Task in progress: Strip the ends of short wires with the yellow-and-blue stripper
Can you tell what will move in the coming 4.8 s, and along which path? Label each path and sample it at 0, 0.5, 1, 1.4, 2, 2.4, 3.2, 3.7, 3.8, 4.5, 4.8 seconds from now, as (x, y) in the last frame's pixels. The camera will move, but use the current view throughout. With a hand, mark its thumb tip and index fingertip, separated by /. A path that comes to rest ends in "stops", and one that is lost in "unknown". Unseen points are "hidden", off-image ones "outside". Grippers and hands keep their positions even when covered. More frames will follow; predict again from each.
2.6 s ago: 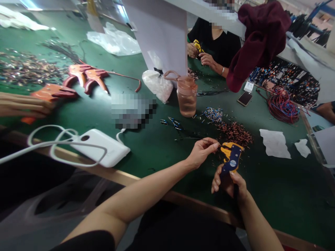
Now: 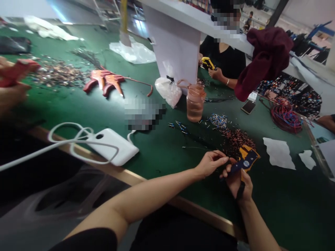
yellow-and-blue wire stripper: (244, 163) (246, 165) (249, 163) (238, 164) (235, 163) (235, 165) (234, 169) (235, 170) (235, 171) (239, 165) (238, 165)
short black wire: (206, 149) (209, 151) (208, 148) (204, 137) (208, 137) (208, 138) (207, 143) (208, 144) (209, 144) (202, 140) (203, 145)
left hand: (231, 159)/(227, 160) (232, 163)/(231, 166) (230, 155)/(226, 156) (220, 138)/(217, 140) (220, 140)/(218, 144) (221, 143)/(219, 147) (224, 146)/(221, 149) (224, 148)/(221, 150) (225, 148)/(221, 151) (221, 143)/(218, 146) (227, 151)/(222, 153)
right hand: (243, 169)/(233, 162) (243, 169)/(235, 164) (244, 166)/(237, 162) (233, 175)/(224, 163) (234, 176)/(222, 167) (233, 179)/(220, 168) (231, 182)/(219, 170) (229, 180)/(223, 180) (228, 181)/(223, 181) (231, 173)/(226, 166) (229, 173)/(225, 167)

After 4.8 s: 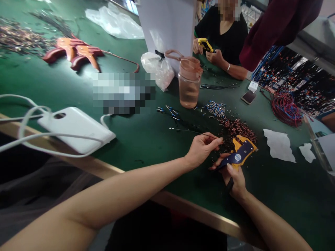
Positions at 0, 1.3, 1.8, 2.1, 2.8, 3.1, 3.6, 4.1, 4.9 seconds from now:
yellow-and-blue wire stripper: (238, 156) (240, 152) (236, 157) (236, 158) (232, 160) (234, 161) (238, 158) (238, 156) (237, 156)
short black wire: (197, 132) (193, 128) (195, 126) (195, 123) (198, 125) (197, 127) (193, 123) (194, 131) (199, 136)
left hand: (225, 139)/(220, 142) (224, 135)/(220, 138) (222, 131)/(218, 133) (221, 128)/(217, 132) (224, 133)/(220, 136) (224, 133)/(220, 136) (221, 129)/(217, 132) (225, 139)/(221, 143) (230, 148)/(225, 151)
right hand: (227, 164)/(222, 158) (231, 159)/(226, 154) (228, 171)/(219, 160) (229, 172)/(219, 161) (224, 174)/(215, 167) (224, 171)/(218, 172) (226, 168)/(220, 159) (225, 164)/(222, 157) (223, 159)/(219, 165)

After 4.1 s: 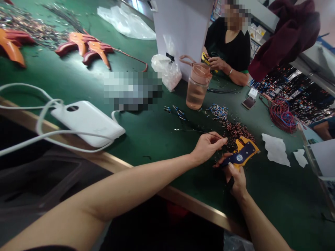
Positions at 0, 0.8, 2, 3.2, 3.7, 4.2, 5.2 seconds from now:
yellow-and-blue wire stripper: (240, 156) (240, 156) hidden hidden hidden (252, 152) (235, 153)
short black wire: (201, 131) (205, 136) (220, 145) (215, 143) (218, 146) (213, 138) (202, 124)
left hand: (230, 140)/(225, 144) (234, 149)/(229, 152) (232, 169)/(232, 169) (234, 165)/(233, 164) (235, 166)/(233, 166) (231, 153)/(231, 153) (224, 129)/(220, 131)
right hand: (228, 163)/(224, 157) (227, 159)/(222, 165) unknown

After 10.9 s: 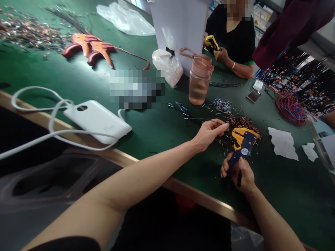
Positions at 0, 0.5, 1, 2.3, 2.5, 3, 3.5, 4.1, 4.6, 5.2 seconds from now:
short black wire: (206, 120) (203, 120) (209, 126) (206, 119) (207, 119) (209, 120) (209, 121) (213, 126) stops
left hand: (232, 125)/(226, 128) (230, 123)/(224, 127) (237, 137)/(232, 139) (232, 125)/(227, 128) (232, 126)/(227, 129) (230, 126)/(225, 131) (231, 127)/(224, 134) (234, 135)/(226, 141) stops
right hand: (239, 158)/(228, 161) (239, 155)/(233, 149) (234, 156)/(228, 152) (243, 157)/(228, 154) (241, 157)/(228, 157) (239, 155)/(228, 159) (243, 160)/(228, 158) (243, 162)/(230, 167) (245, 162)/(230, 162) (245, 165)/(230, 165)

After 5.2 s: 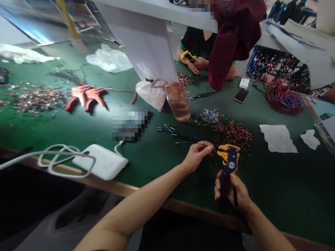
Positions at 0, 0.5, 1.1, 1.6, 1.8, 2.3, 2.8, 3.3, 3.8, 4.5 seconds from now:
short black wire: (196, 142) (195, 142) (194, 142) (195, 143) (195, 143) (193, 147) (202, 153) (204, 153) (201, 150) (198, 144)
left hand: (214, 147)/(211, 151) (214, 147)/(212, 152) (213, 146)/(211, 149) (214, 147)/(211, 152) (214, 147)/(211, 151) (218, 148)/(215, 151) (227, 156)/(224, 158) (226, 159)/(224, 162) (223, 154)/(221, 158) (218, 148)/(216, 150)
right hand: (231, 175)/(218, 176) (231, 171)/(220, 177) (231, 175)/(216, 174) (229, 173)/(219, 180) (231, 171)/(221, 178) (229, 172)/(222, 165) (228, 171)/(221, 172) (227, 170)/(222, 178) (231, 169)/(224, 171) (232, 176)/(220, 177)

